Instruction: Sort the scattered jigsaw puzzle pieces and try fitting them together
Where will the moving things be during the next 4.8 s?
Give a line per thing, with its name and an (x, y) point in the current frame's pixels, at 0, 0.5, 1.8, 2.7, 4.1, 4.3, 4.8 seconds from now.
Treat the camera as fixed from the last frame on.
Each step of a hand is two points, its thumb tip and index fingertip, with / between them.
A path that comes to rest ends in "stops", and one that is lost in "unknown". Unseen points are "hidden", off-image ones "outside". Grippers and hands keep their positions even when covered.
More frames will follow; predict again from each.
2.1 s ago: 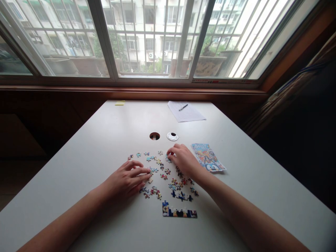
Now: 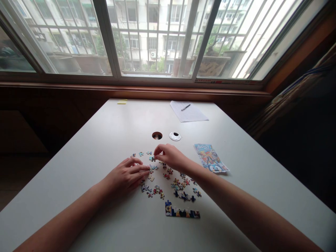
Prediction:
right hand: (156, 156)/(155, 156) (153, 158)/(151, 157) (154, 158)/(151, 160) (155, 158)/(155, 155) (153, 174)/(155, 176) (153, 160)/(153, 161) (152, 161)/(150, 160)

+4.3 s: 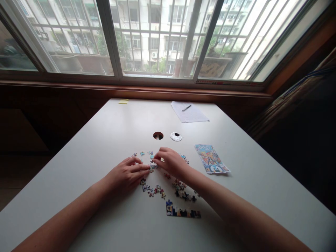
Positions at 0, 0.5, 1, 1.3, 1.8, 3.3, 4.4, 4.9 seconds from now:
left hand: (142, 176)/(151, 172) (142, 176)/(152, 172) (142, 176)/(151, 172) (142, 176)/(151, 172) (141, 176)/(151, 172) (138, 169)/(147, 166) (127, 153)/(132, 152) (125, 153)/(129, 156)
right hand: (154, 160)/(154, 161) (152, 160)/(151, 160) (156, 155)/(155, 157) (161, 167)/(161, 168) (172, 164)/(171, 164) (204, 186)/(199, 180) (201, 190)/(195, 179) (201, 190)/(196, 180)

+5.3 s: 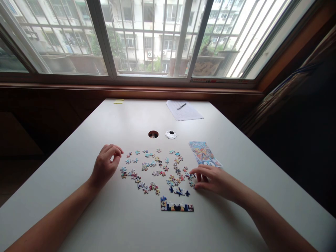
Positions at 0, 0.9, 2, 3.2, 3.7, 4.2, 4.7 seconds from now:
dark multicolored jigsaw piece: (131, 173) (131, 173) (131, 173) (133, 170) (135, 167) (135, 166) (139, 161)
left hand: (118, 154)/(119, 159) (129, 171)/(134, 169) (123, 168)/(130, 166) (130, 169)/(133, 169) (132, 167)/(134, 166) (132, 163)/(133, 163) (137, 158)/(136, 157)

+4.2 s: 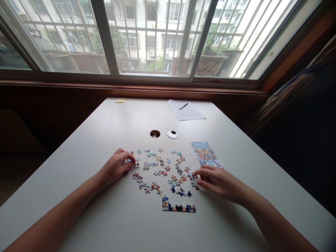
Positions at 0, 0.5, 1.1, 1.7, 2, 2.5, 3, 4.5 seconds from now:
dark multicolored jigsaw piece: (137, 165) (141, 160) (146, 158) (147, 159) (146, 159) (148, 158) stops
left hand: (134, 162)/(134, 162) (139, 157)/(138, 156) (147, 155)/(145, 155) (147, 156)/(145, 156) (146, 155)/(145, 155) (148, 156)/(147, 155) (150, 156)/(149, 155) (115, 159)/(121, 157)
right hand: (199, 182)/(194, 179) (198, 181)/(194, 179) (199, 181)/(194, 179) (199, 181)/(194, 179) (199, 181)/(194, 179) (199, 181)/(194, 179) (199, 181)/(194, 179) (211, 167)/(208, 169)

